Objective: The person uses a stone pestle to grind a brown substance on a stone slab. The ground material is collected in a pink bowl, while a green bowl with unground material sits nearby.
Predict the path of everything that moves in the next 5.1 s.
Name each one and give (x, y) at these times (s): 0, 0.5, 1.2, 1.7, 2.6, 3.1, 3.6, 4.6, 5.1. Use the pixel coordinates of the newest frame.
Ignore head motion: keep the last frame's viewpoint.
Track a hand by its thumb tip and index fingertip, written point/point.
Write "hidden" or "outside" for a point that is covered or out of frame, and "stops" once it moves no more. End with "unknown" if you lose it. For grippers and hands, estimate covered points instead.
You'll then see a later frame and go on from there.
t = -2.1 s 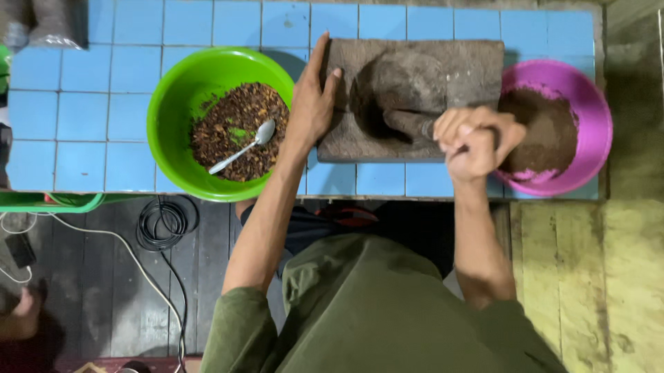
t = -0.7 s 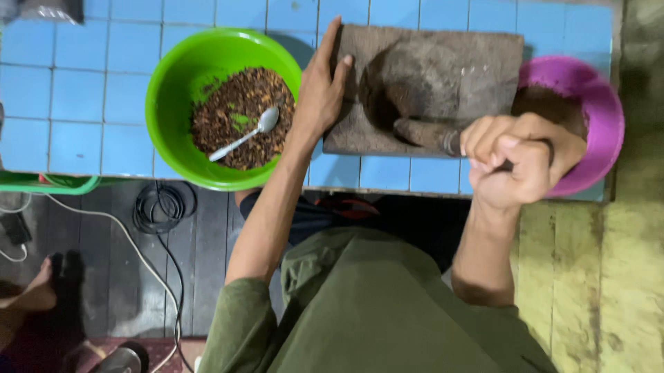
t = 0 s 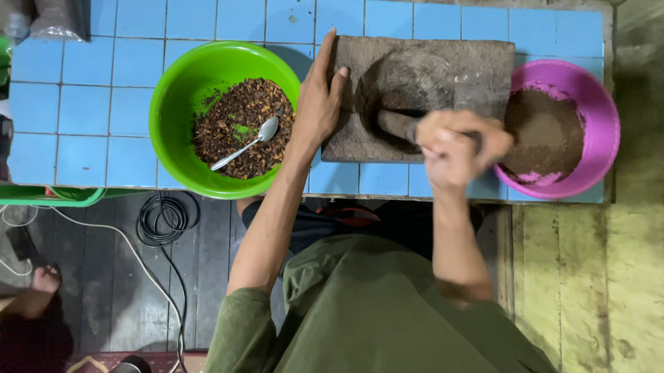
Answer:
dark stone pestle: (411, 128) (466, 138) (477, 123) (462, 129) (437, 141) (443, 141) (447, 139) (452, 113) (466, 101)
right hand: (440, 133)/(444, 132) (548, 131)/(530, 155) (565, 100)/(542, 124) (539, 113)/(524, 131) (492, 156)/(488, 164) (494, 150)/(491, 166) (496, 146)/(491, 156) (516, 98)/(507, 119) (546, 90)/(527, 106)

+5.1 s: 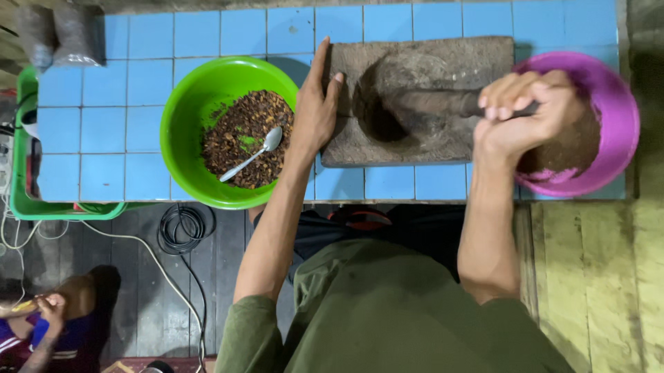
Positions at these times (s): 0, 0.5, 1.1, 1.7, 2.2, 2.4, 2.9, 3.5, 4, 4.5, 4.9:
dark stone pestle: (461, 103) (450, 135) (424, 147) (405, 140) (412, 133) (401, 115) (445, 143) (426, 151) (430, 142) (435, 128) (429, 122)
right hand: (541, 87)/(523, 105) (516, 127)/(511, 149) (468, 160)/(463, 176) (433, 158)/(428, 171) (446, 129)/(448, 146) (427, 115)/(425, 131) (517, 128)/(505, 153) (465, 169)/(467, 187) (476, 156)/(477, 169) (489, 120)/(487, 140) (474, 115)/(471, 132)

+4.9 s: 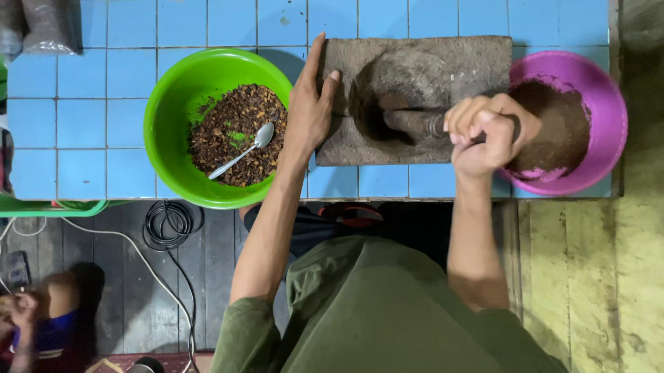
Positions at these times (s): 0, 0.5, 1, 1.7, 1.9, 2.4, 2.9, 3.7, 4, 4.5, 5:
dark stone pestle: (430, 124) (463, 130) (461, 143) (433, 149) (415, 129) (402, 131) (398, 144) (408, 129) (445, 155) (431, 148) (437, 135)
right hand: (475, 119)/(472, 136) (532, 138)/(524, 152) (531, 148)/(539, 147) (487, 159)/(493, 152) (443, 131)/(438, 147) (417, 138)/(416, 157) (417, 155)/(416, 174) (434, 126)/(431, 142) (509, 156)/(501, 177) (475, 157)/(475, 175) (492, 134)/(483, 150)

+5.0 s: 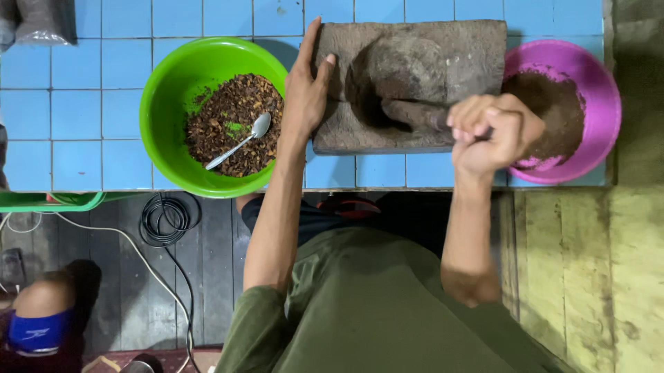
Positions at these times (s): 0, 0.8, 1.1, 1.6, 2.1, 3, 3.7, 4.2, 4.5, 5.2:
dark stone pestle: (434, 118) (461, 113) (428, 106) (430, 97) (429, 128) (421, 112) (423, 120) (419, 115) (447, 127) (454, 113)
right hand: (488, 116)/(478, 132) (519, 114)/(512, 132) (470, 97)/(465, 113) (480, 84)/(473, 98) (482, 141)/(485, 147) (455, 108)/(455, 125) (459, 123)/(461, 124) (452, 119)/(454, 137) (498, 127)/(493, 140) (507, 112)/(509, 122)

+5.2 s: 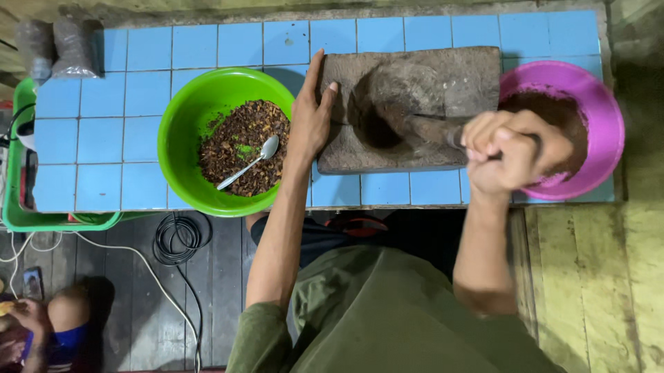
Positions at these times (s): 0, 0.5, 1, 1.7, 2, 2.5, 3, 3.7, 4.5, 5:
dark stone pestle: (449, 135) (449, 137) (426, 146) (416, 151) (406, 133) (397, 135) (414, 149) (424, 140) (434, 141) (417, 135)
right hand: (499, 133)/(501, 142) (502, 135)/(500, 148) (464, 145)/(463, 162) (451, 164)/(453, 182) (435, 134)/(427, 142) (411, 140)/(413, 165) (439, 164)/(440, 179) (459, 148)/(465, 148) (487, 136)/(482, 155) (453, 133)/(455, 147)

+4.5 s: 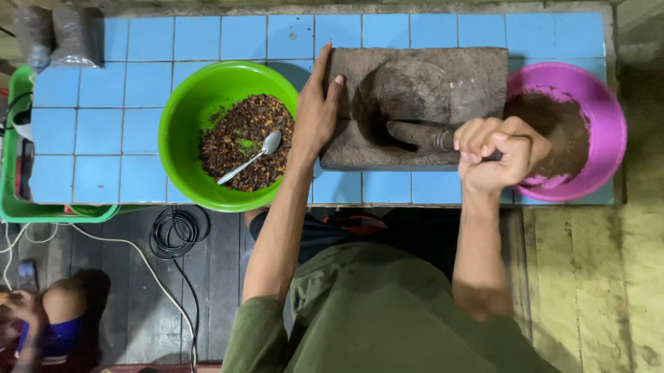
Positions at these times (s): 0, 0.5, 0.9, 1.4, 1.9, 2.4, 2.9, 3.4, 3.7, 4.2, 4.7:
dark stone pestle: (441, 140) (425, 133) (430, 139) (434, 139) (436, 131) (425, 140) (418, 133) (423, 137) (435, 147) (437, 144) (434, 140)
right hand: (495, 137)/(489, 156) (461, 133)/(463, 147) (472, 152)/(472, 170) (469, 137)/(471, 155) (484, 118)/(478, 133) (455, 157)/(455, 172) (442, 146)/(440, 160) (456, 142)/(457, 160) (478, 156)/(476, 174) (483, 151)/(480, 164) (471, 152)/(473, 166)

